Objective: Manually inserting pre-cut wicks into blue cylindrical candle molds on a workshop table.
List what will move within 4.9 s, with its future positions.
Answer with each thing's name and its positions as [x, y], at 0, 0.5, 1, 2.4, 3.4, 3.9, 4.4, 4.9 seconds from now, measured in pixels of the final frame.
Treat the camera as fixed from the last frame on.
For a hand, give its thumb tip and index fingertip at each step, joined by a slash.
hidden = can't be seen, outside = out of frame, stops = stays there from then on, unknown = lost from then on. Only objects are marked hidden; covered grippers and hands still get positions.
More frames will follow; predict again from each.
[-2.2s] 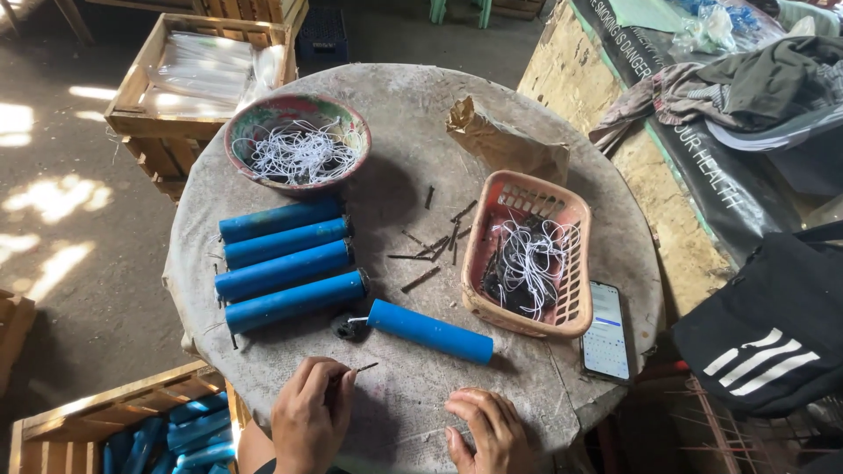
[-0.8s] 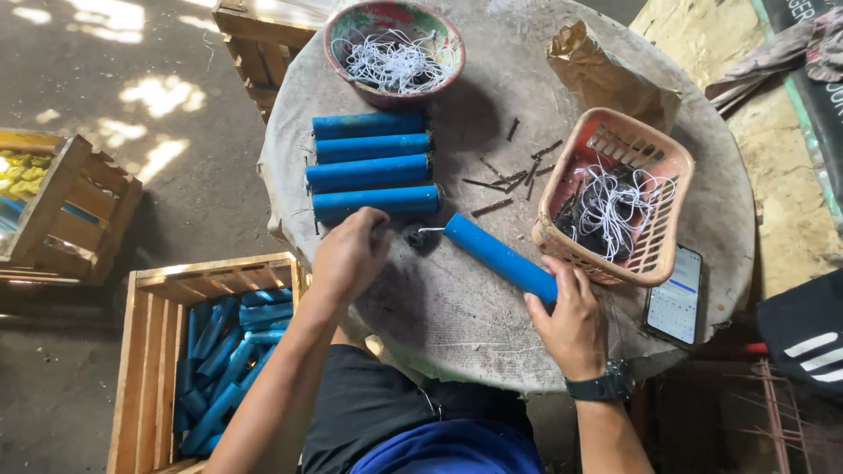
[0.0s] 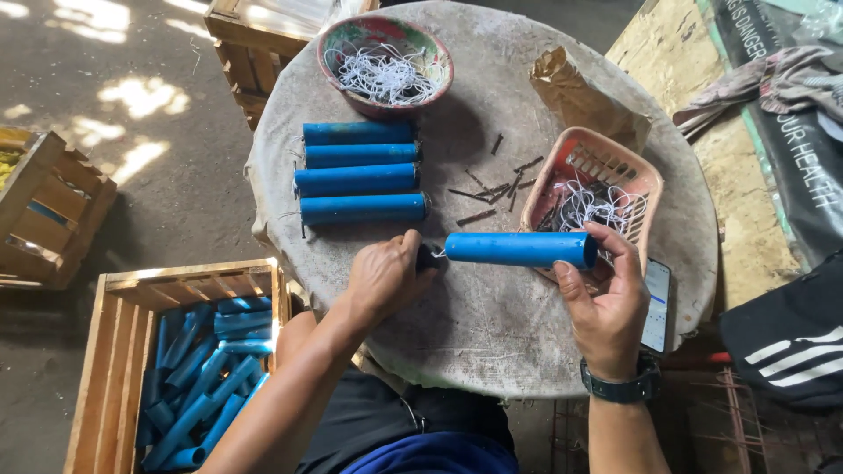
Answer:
blue cylindrical candle mold: [519, 249] [496, 234] [484, 237] [471, 294] [515, 314] [524, 304] [572, 298] [565, 295]
black round base cap with white wick: [429, 258] [441, 263] [437, 267] [441, 271] [458, 277] [498, 276] [557, 290] [554, 288]
thin rusty nail: hidden hidden hidden hidden [449, 282] [484, 296] [547, 320] [535, 321]
left hand: [428, 279]/[413, 251] [449, 284]/[430, 260] [448, 286]/[425, 266] [454, 284]/[438, 264] [464, 292]/[461, 267] [536, 295]/[549, 275] [579, 302]/[586, 289] [551, 294]/[542, 292]
right hand: [563, 261]/[593, 223] [511, 237]/[529, 190] [500, 235]/[509, 190] [474, 319]/[502, 295] [533, 348]/[547, 310] [486, 331]/[522, 299] [554, 314]/[580, 264] [562, 307]/[581, 277]

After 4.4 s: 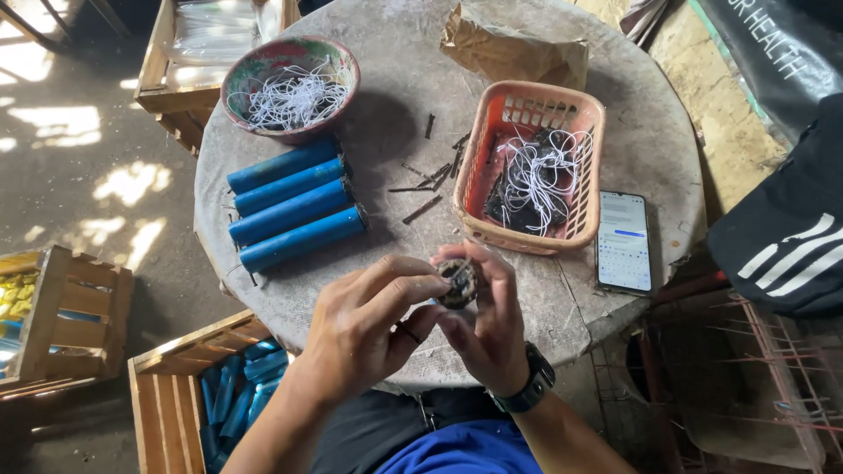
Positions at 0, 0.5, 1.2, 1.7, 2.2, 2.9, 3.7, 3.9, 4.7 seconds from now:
thin rusty nail: [408, 333] [419, 330] [400, 326] [413, 322] [422, 311] [428, 302] [417, 324] stops
left hand: [441, 304]/[446, 287] [430, 296]/[421, 297] [422, 300]/[412, 307] [431, 296]/[413, 302] [465, 318]/[433, 253] [465, 302]/[452, 249] [450, 299]/[452, 267] [447, 293]/[452, 272] [444, 290]/[455, 269]
right hand: [442, 314]/[466, 251] [444, 307]/[457, 269] [437, 309]/[444, 282] [442, 301]/[443, 278] [444, 307]/[461, 263] [443, 307]/[480, 249] [449, 312]/[468, 259] [445, 306]/[470, 259] [454, 301]/[466, 253]

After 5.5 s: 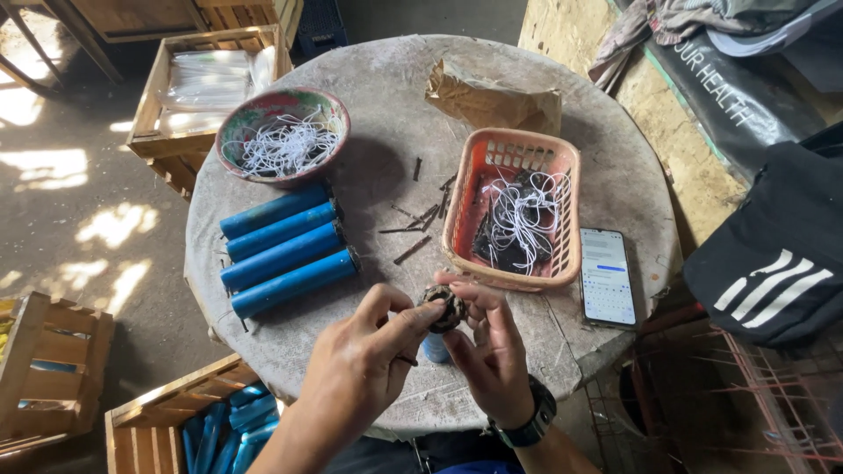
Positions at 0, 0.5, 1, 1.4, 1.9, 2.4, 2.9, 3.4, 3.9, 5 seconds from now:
blue cylindrical candle mold: [437, 332] [425, 325] [419, 327] [413, 334] [415, 348] [407, 359] [411, 348] [390, 333] [390, 343] [321, 337]
black round base cap with white wick: [441, 308] [426, 312] [425, 309] [421, 312] [423, 321] [413, 332] [416, 320] [377, 300] [378, 312] [271, 297]
left hand: [419, 329]/[439, 305] [435, 336]/[420, 308] [432, 331]/[415, 301] [425, 337]/[416, 309] [439, 349]/[415, 317] [428, 359]/[409, 328] [423, 347]/[408, 317] [389, 323]/[365, 300] [392, 334]/[363, 316] [261, 307]/[277, 329]
right hand: [449, 337]/[453, 296] [426, 341]/[434, 298] [419, 341]/[447, 285] [417, 349]/[427, 311] [435, 369]/[439, 335] [437, 385]/[445, 343] [443, 380]/[449, 344] [447, 369]/[455, 332] [442, 386]/[441, 351] [331, 426]/[313, 387]

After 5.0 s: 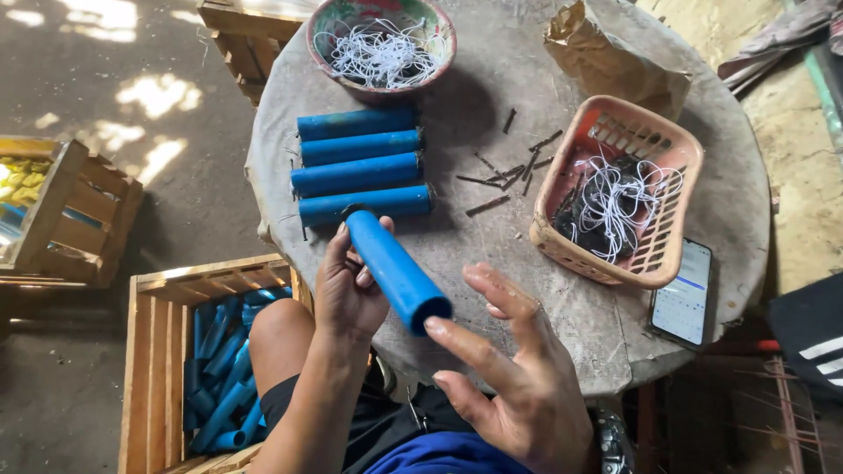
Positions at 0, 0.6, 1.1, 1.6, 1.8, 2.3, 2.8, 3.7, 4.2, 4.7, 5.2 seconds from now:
blue cylindrical candle mold: [396, 271] [436, 305] [448, 294] [488, 310] [514, 304] [530, 305] [537, 312] [554, 311] stops
black round base cap with white wick: [356, 216] [365, 234] [385, 234] [439, 268] [459, 289] [496, 295] [508, 292] [516, 287] [515, 287] hidden hidden
thin rusty nail: hidden [343, 271] hidden hidden hidden hidden [538, 319] [555, 310] hidden hidden hidden
left hand: [343, 224]/[355, 251] [363, 249]/[367, 238] [381, 244]/[386, 274] [427, 274]/[430, 300] [450, 291]/[460, 304] [415, 307]/[430, 300] [518, 334]/[518, 330] [554, 321]/[552, 323] [559, 327]/[559, 326] [555, 321]/[556, 321] [554, 315]/[548, 321]
right hand: [440, 372]/[432, 328] [452, 370]/[491, 280] [505, 363]/[498, 361] [541, 341]/[539, 336] [571, 306]/[567, 304] [556, 298]/[558, 299] [567, 308]/[565, 312] [575, 305]/[572, 306] [578, 304]/[576, 306] [578, 300]/[576, 305] [572, 295]/[576, 305]

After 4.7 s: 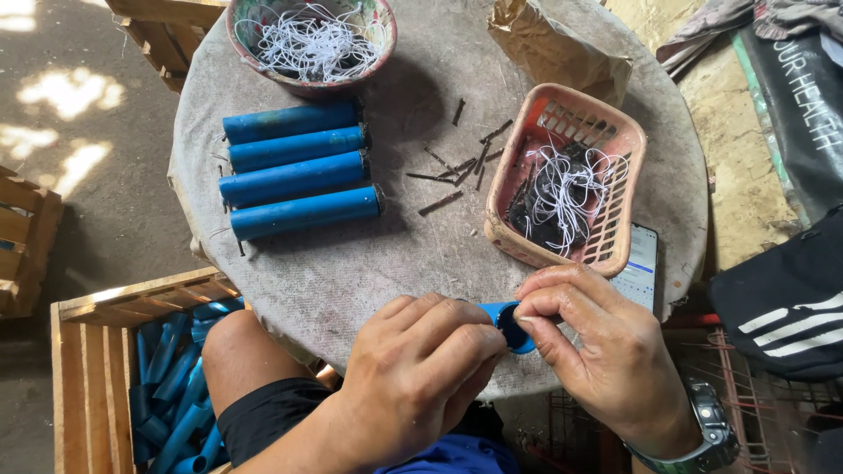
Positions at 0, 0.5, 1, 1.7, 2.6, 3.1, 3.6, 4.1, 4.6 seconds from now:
blue cylindrical candle mold: [501, 323] [499, 324] [503, 324] [512, 323] [527, 326] [532, 325] [527, 326] stops
left hand: [499, 348]/[501, 344] [496, 342]/[491, 347] [499, 341]/[491, 349] [510, 348]/[510, 349] [516, 298]/[493, 304] [516, 316]/[486, 331] [509, 327]/[490, 344] [493, 328]/[516, 318] [515, 310]/[484, 328]
right hand: [525, 314]/[524, 319] [518, 310]/[523, 319] [522, 312]/[522, 318] [536, 313]/[534, 316] [542, 318]/[543, 323] [551, 319]/[551, 325] [550, 319]/[547, 325] [547, 318]/[544, 325] [551, 329]/[548, 335]

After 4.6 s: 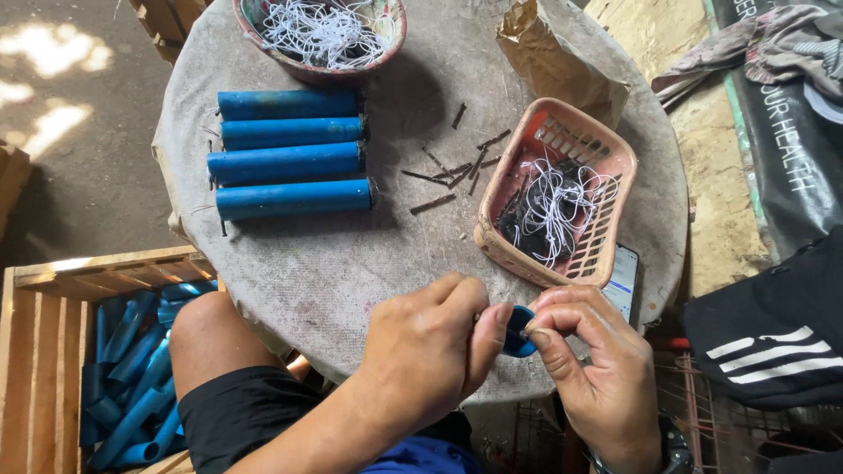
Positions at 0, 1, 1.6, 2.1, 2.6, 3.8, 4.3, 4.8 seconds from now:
blue cylindrical candle mold: [516, 330] [509, 340] [506, 323] [492, 319] [508, 324] [520, 319] stops
thin rusty nail: [515, 332] hidden hidden [489, 315] hidden hidden hidden hidden
left hand: [505, 307]/[471, 324] [508, 302]/[484, 323] [493, 297]/[476, 322] [466, 303]/[448, 334] [496, 322]/[477, 327] [499, 309]/[487, 313] [509, 318]/[491, 317] [506, 315]/[488, 308]
right hand: [539, 329]/[534, 335] [520, 340]/[516, 329] [509, 325]/[509, 316] [507, 317]/[510, 314] [515, 315]/[514, 315] [544, 339]/[527, 318] [527, 323]/[526, 313] [536, 324]/[533, 314]

